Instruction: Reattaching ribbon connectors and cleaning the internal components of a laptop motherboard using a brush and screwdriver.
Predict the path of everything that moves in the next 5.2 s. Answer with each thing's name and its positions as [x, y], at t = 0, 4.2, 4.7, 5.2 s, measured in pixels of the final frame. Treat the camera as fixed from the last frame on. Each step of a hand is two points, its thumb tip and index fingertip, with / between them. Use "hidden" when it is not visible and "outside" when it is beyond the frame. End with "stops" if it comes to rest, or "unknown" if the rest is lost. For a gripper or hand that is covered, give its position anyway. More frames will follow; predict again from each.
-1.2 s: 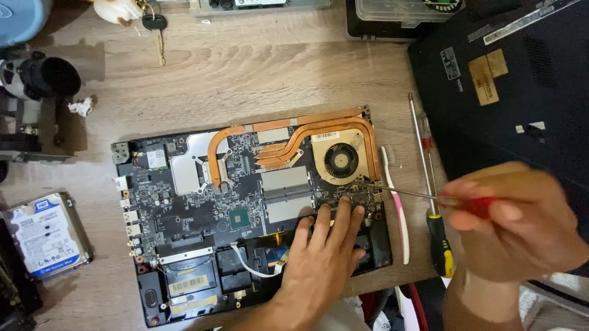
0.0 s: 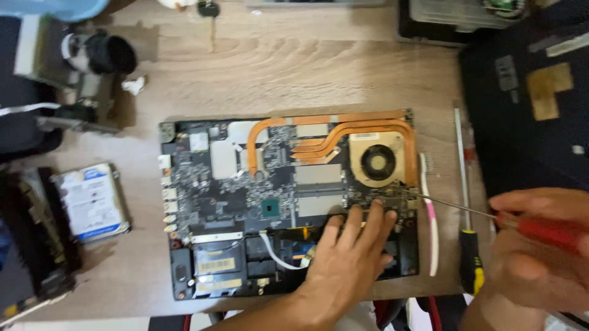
red-handled screwdriver: [511, 222] [520, 250] [573, 274] [515, 213]
left hand: [389, 261]/[391, 213] [89, 228]/[84, 236] [78, 234]/[86, 233] [249, 264]/[246, 242]
right hand: [506, 258]/[539, 202] outside outside [522, 238]/[528, 251]

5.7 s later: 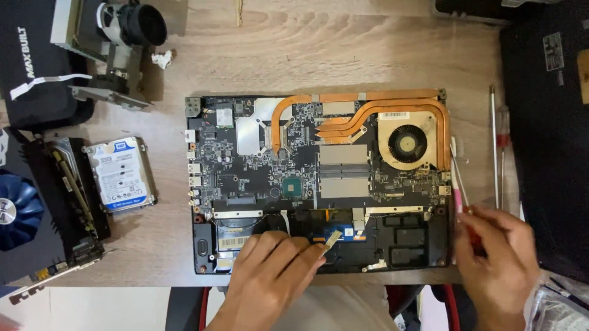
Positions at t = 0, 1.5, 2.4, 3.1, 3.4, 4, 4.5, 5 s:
red-handled screwdriver: [466, 208] [435, 204] stops
white ribbon cable: [308, 246] [306, 237] [306, 236] [305, 238] [306, 234] [299, 252] [265, 250] [258, 248]
left hand: [323, 256]/[321, 249] [331, 249]/[329, 241] [331, 241]/[335, 233] [328, 247]/[320, 257] [325, 250]/[329, 245] [291, 264]/[291, 254] [261, 271]/[263, 267] [247, 266]/[250, 260]
right hand: [466, 221]/[463, 214] [341, 228]/[343, 229] [345, 228]/[343, 226] [343, 229]/[343, 228] [345, 222]/[344, 229] [319, 287]/[323, 291] [357, 252]/[358, 250] [355, 237]/[361, 228]

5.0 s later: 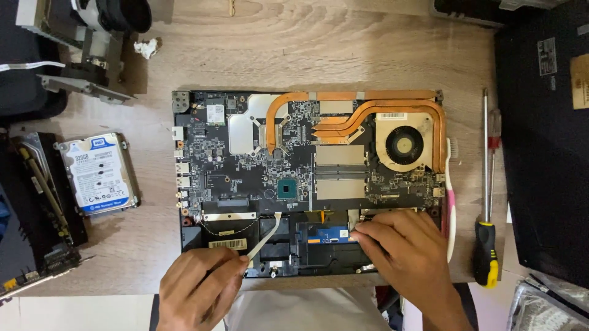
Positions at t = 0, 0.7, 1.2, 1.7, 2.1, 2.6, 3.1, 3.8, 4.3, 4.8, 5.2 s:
white ribbon cable: [255, 250] [300, 265] stops
pink and white toothbrush: [451, 200] [451, 200] [451, 200] [451, 200] [451, 200] [451, 200] [451, 200] [451, 200] [451, 200] [476, 200] [473, 186]
left hand: [243, 269]/[246, 263] [204, 268]/[185, 268] [191, 225]/[172, 204] [190, 228]/[172, 205] [187, 228]/[171, 205] [184, 229]/[175, 214] [188, 228]/[176, 217] [192, 225]/[169, 199] [190, 223]/[166, 208] [190, 222]/[177, 209] [295, 238]/[307, 204]
right hand: [354, 236]/[359, 227] [445, 212]/[457, 197] [446, 211]/[449, 193] [441, 211]/[443, 197] [434, 213]/[440, 202] [433, 213]/[439, 202] [433, 215]/[439, 203] [435, 211]/[443, 196] [443, 214]/[449, 200] [457, 212]/[461, 193] [445, 202]/[446, 178]

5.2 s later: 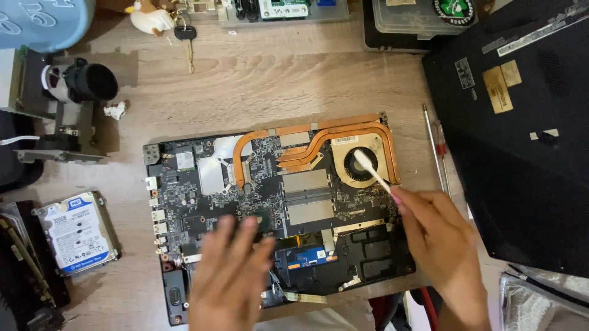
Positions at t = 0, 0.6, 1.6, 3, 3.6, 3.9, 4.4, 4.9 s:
pink and white toothbrush: [396, 197] [394, 225] [412, 202] [402, 200] [401, 196] [389, 204] [321, 198] [341, 185]
left hand: [271, 265]/[273, 231] [296, 260]/[294, 232] [293, 260]/[293, 231] [292, 260]/[293, 231] [289, 260]/[289, 230] [239, 222]/[226, 188] stops
right hand: [400, 209]/[396, 188] [410, 239]/[390, 212] [423, 227]/[405, 201] [411, 212]/[400, 191] [403, 211]/[399, 187] [388, 221]/[388, 194] [336, 208]/[319, 195] [356, 196]/[337, 182]

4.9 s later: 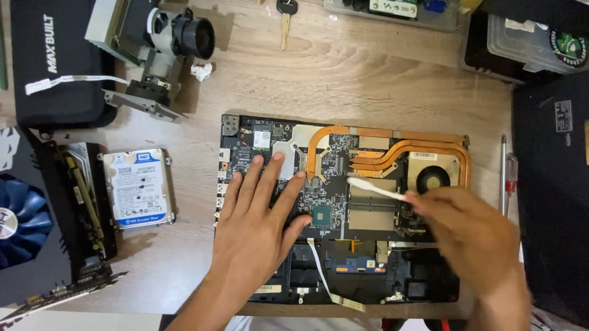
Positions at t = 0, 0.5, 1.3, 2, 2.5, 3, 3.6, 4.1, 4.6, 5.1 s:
pink and white toothbrush: [410, 200] [487, 227] [477, 231] stops
black and yellow screwdriver: [502, 207] [502, 207] [571, 258] [572, 316] stops
screwdriver with clear and red handle: [511, 190] [511, 190] [511, 190] [526, 187] [524, 136] [476, 142] [409, 151] [429, 155] [401, 153] [405, 162]
left hand: [311, 217]/[302, 174] [311, 220]/[304, 175] [311, 222]/[304, 176] [315, 221]/[306, 176] [314, 221]/[296, 175] [309, 215]/[293, 172] [393, 210]/[491, 110] [530, 221]/[555, 156] outside/[521, 168] [527, 217]/outside
right hand: [425, 215]/[411, 196] [475, 248]/[485, 217] [506, 250]/[505, 242] [516, 239]/[514, 234] [416, 171]/[424, 166] [389, 170]/[400, 168] [365, 181]/[376, 172] [373, 186]/[370, 169] [371, 180]/[373, 175] [366, 183]/[364, 176]

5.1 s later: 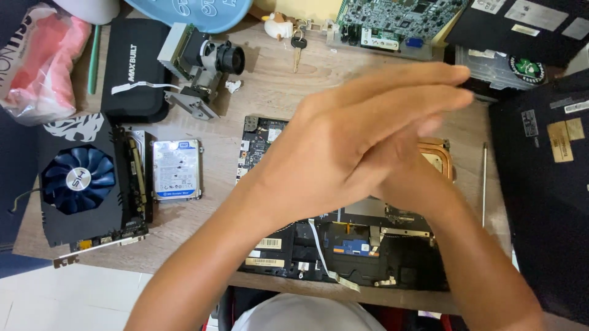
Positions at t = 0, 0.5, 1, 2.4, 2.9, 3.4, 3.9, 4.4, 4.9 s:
screwdriver with clear and red handle: [378, 135] [381, 141] [409, 123] [422, 125] [407, 127] [396, 127] [387, 134] [378, 120] [388, 136]
left hand: [421, 124]/[455, 92] [449, 146]/[441, 91] [415, 121]/[454, 79] [453, 144]/[447, 93] [459, 146]/[457, 86] [441, 174]/[423, 132] [342, 243]/[352, 256] [324, 183]/[328, 174] [320, 175]/[323, 172]
right hand: [357, 164]/[355, 160] [352, 171]/[350, 165] [346, 166]/[341, 161] [337, 170]/[327, 163] [335, 169]/[322, 162] [339, 174]/[324, 166] [344, 171]/[334, 168] [349, 165]/[334, 146] [348, 169]/[339, 163]

